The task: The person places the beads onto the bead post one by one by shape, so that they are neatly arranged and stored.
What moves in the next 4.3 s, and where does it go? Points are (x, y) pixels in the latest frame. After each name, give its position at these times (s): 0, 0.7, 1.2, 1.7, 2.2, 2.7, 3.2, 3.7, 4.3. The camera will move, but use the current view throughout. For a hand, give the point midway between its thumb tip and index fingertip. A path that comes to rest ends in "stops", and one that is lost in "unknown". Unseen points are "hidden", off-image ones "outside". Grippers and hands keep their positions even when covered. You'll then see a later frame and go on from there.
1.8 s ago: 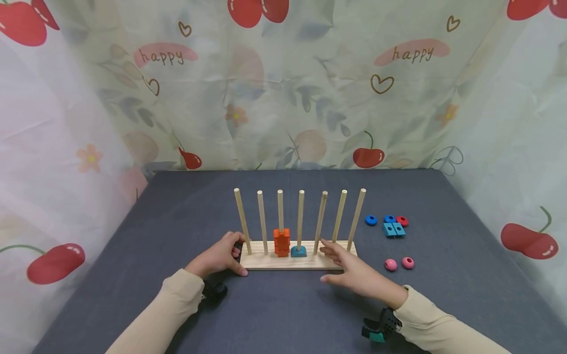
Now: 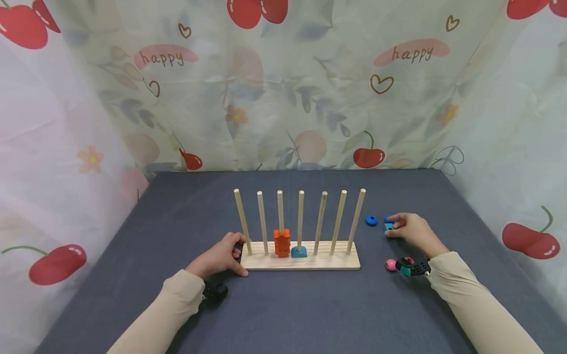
light blue arch-shaped bead: (389, 228) (391, 229) (391, 211) (387, 190) (358, 175) (327, 175) (311, 188) (305, 189) (302, 193)
right hand: (383, 225) (383, 230) (381, 208) (382, 187) (353, 173) (324, 174) (307, 186) (303, 188) (299, 191)

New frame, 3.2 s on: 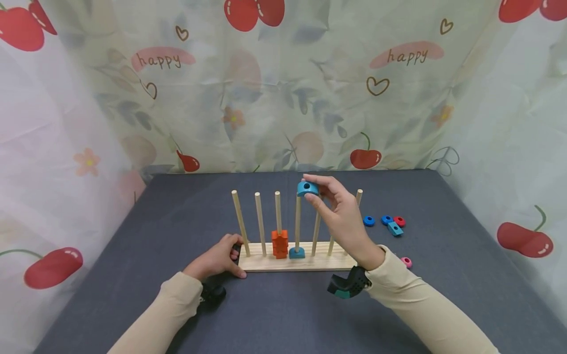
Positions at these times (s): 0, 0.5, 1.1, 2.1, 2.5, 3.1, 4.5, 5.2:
light blue arch-shaped bead: (308, 189) (302, 190) (299, 194) (297, 218) (297, 234) (297, 247) stops
right hand: (305, 187) (301, 189) (297, 192) (299, 216) (298, 231) (297, 243) (311, 253) (360, 215)

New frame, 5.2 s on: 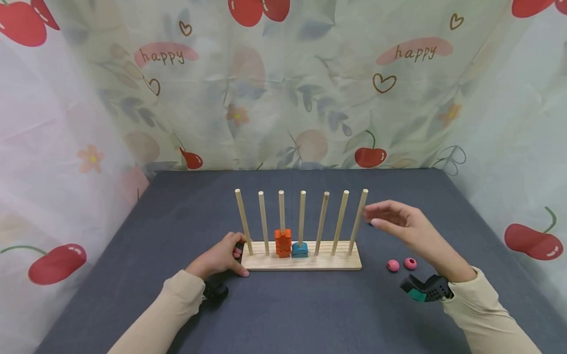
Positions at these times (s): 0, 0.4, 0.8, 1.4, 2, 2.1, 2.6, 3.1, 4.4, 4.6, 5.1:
light blue arch-shaped bead: (400, 229) (400, 229) (400, 229) (398, 226) (403, 195) (402, 188) (383, 168) (348, 165) (303, 196) (303, 198) (301, 218)
right hand: (364, 215) (391, 198) (394, 222) (393, 226) (395, 190) (395, 183) (378, 168) (345, 165) (303, 193) (303, 196) (302, 215)

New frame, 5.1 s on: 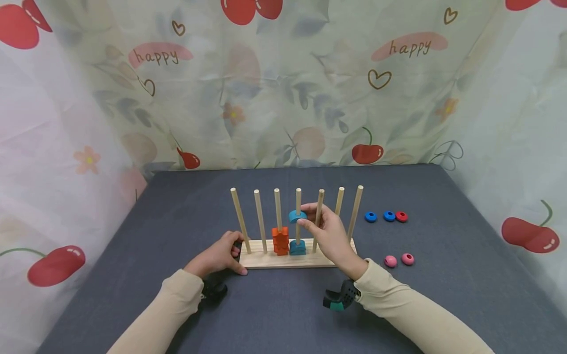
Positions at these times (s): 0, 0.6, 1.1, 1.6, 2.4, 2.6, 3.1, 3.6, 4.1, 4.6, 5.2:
light blue arch-shaped bead: (298, 216) (297, 240) stops
pink round bead: (390, 261) (390, 261) (390, 261) (390, 261) (390, 261) (390, 261) (390, 261) (390, 261) (389, 256) (386, 207) (360, 181)
right hand: (299, 213) (299, 236) (299, 238) (301, 239) (339, 239) (360, 224) (386, 227) (380, 250) (379, 252) (379, 206) (357, 183)

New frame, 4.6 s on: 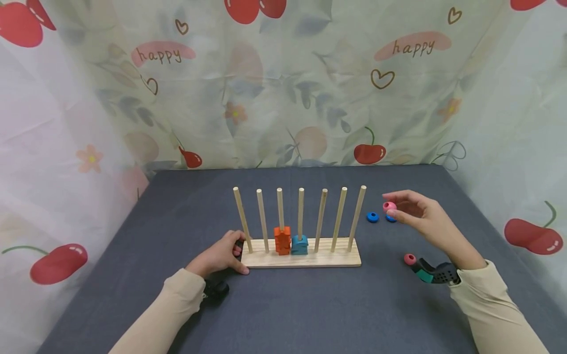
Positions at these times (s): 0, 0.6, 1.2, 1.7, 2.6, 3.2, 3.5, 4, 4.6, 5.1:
pink round bead: (389, 207) (363, 181) (326, 186) (324, 189) (319, 223) (316, 241) (316, 247) stops
right hand: (382, 206) (360, 183) (323, 186) (323, 188) (317, 219) (316, 237) (315, 239) (315, 241) (321, 245) (362, 248)

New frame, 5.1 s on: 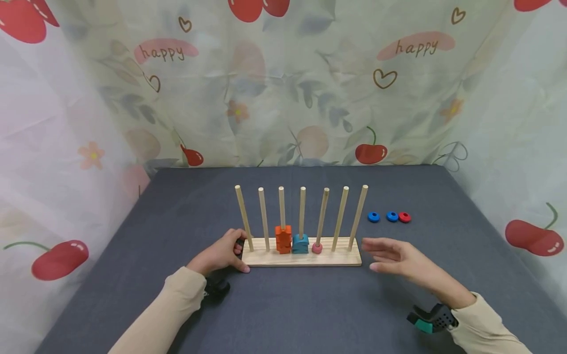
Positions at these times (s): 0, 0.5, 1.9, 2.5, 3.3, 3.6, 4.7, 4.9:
pink round bead: (410, 259) (410, 259) (392, 216) (366, 177) (331, 179) (329, 181) (325, 198) (322, 209)
right hand: (363, 248) (399, 243) (382, 214) (362, 178) (330, 180) (327, 183) (325, 196) (321, 208)

